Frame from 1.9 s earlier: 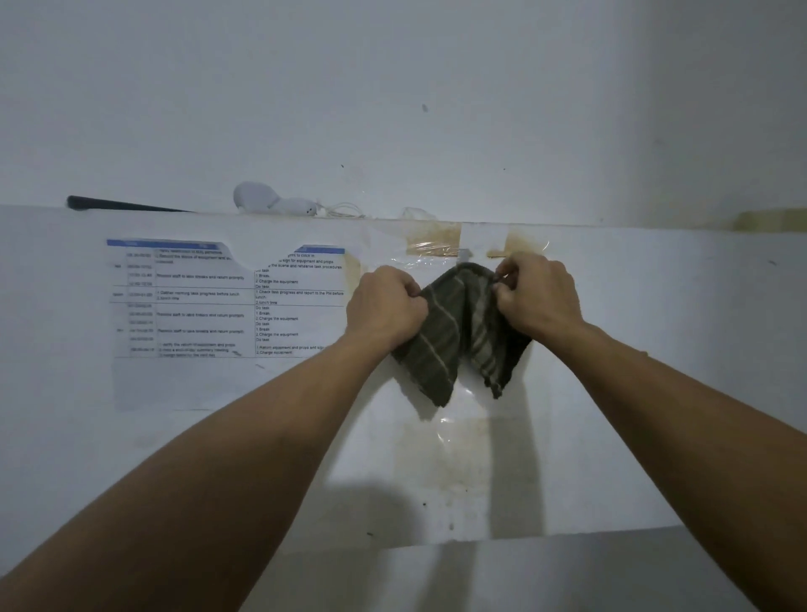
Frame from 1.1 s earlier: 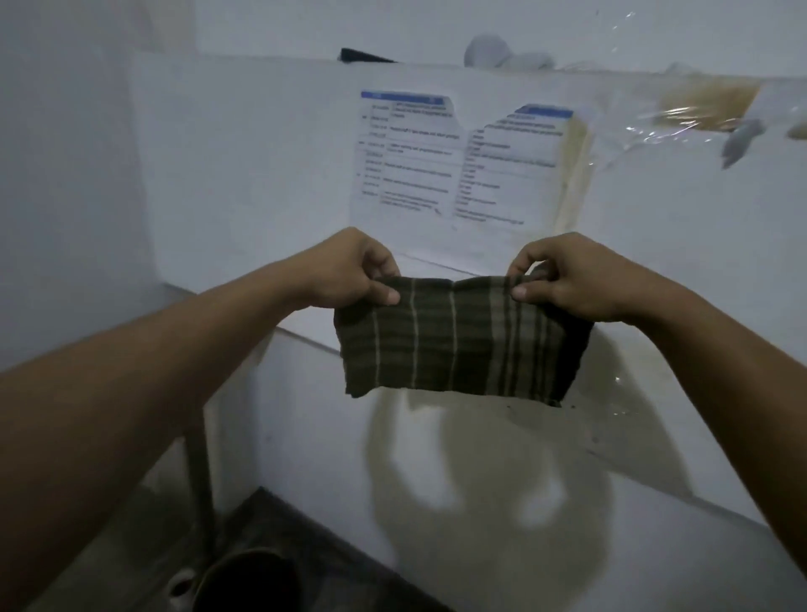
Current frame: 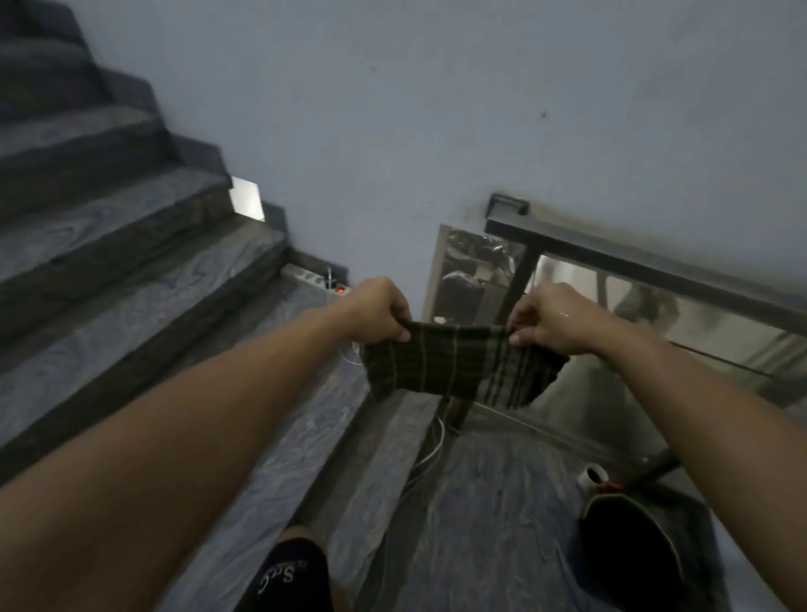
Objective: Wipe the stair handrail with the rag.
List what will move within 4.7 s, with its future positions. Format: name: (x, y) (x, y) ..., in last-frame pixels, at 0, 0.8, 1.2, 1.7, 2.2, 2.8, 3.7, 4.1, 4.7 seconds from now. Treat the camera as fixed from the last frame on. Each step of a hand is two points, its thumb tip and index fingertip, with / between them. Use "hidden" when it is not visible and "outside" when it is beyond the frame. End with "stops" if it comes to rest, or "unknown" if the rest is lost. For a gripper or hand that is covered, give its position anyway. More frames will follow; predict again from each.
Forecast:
green striped rag: (460, 362) (47, 129) outside outside hidden hidden hidden hidden hidden
left hand: (405, 336)/(410, 329) outside outside unknown
right hand: (509, 339)/(506, 334) (96, 79)/(88, 86) outside outside unknown

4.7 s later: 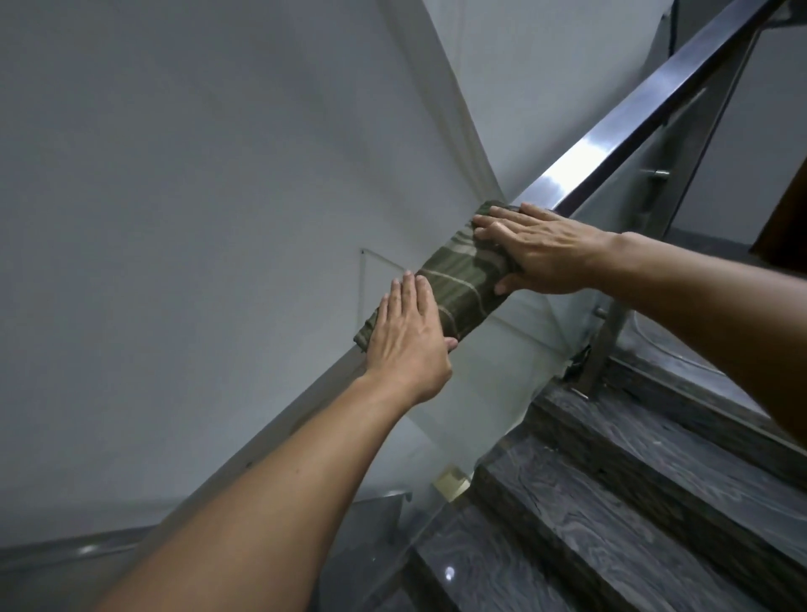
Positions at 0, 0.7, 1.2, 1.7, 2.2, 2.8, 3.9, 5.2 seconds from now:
green striped rag: (456, 280) (393, 342) (334, 408) (241, 498) (125, 609) outside outside hidden
left hand: (452, 332)/(416, 269) (384, 401)/(347, 331) (314, 472)/(274, 405) (218, 564)/(171, 492) outside outside outside unknown
right hand: (490, 288)/(471, 228) (429, 351)/(403, 287) (377, 417)/(343, 349) (280, 507)/(238, 436) outside/(117, 541) outside outside unknown

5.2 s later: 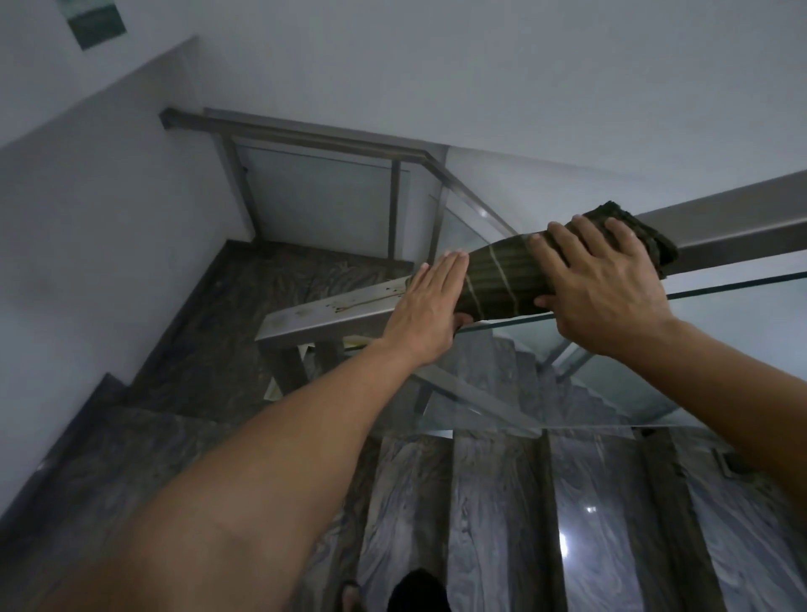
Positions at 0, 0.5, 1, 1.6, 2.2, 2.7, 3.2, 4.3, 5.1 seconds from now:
green striped rag: (517, 274) (455, 290) (387, 305) (323, 319) (291, 325) (280, 327) (284, 334) (275, 347) (281, 366)
left hand: (469, 314)/(462, 250) (419, 325)/(409, 264) (360, 333)/(350, 280) (300, 345)/(290, 299) (280, 357)/(253, 310) (248, 352)/(258, 312) (264, 372)/(271, 330) (274, 356)/(299, 343) (288, 347)/(300, 359)
right hand: (542, 302)/(545, 238) (474, 316)/(478, 258) (397, 324)/(398, 272) (340, 342)/(328, 290) (307, 348)/(295, 299) (297, 352)/(290, 301) (275, 353)/(274, 307) (259, 354)/(263, 329) (267, 377)/(287, 380)

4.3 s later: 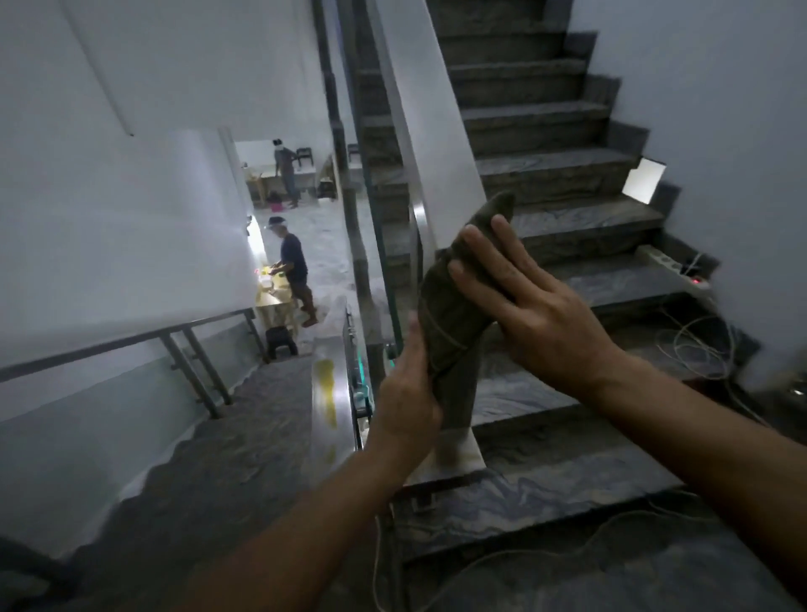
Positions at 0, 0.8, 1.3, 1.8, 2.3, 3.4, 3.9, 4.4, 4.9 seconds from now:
green striped rag: (456, 300) (417, 463) (389, 466) (386, 463) (349, 472) (339, 382) (329, 371) (326, 448) (287, 600)
left hand: (446, 371)/(415, 314) (370, 485)/(391, 438) (355, 470)/(348, 427) (353, 471)/(347, 427) (325, 453)/(334, 436) (339, 356)/(350, 333) (319, 343)/(333, 339) (306, 460)/(321, 455) (271, 568)/(280, 565)
right hand: (490, 298)/(462, 256) (453, 467)/(441, 426) (412, 496)/(416, 442) (422, 481)/(431, 433) (361, 516)/(372, 459) (301, 451)/(335, 404) (304, 417)/(326, 377) (292, 495)/(301, 445) outside/(317, 581)

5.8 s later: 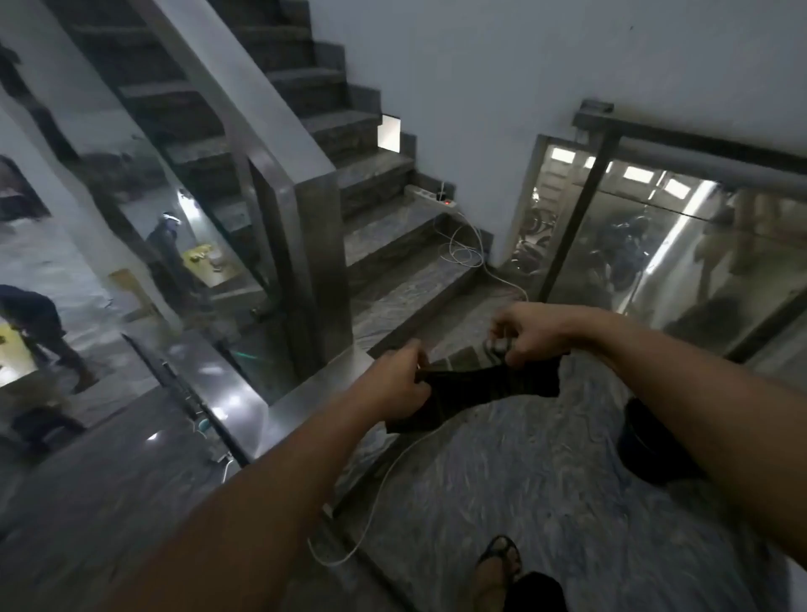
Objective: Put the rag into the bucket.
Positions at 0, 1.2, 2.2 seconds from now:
green striped rag: (469, 385) (640, 256) (700, 368)
left hand: (428, 383)/(431, 365) (612, 243)/(614, 242) (676, 348)/(681, 351)
right hand: (505, 366)/(492, 348) (673, 262)/(675, 257) (728, 386)/(722, 385)

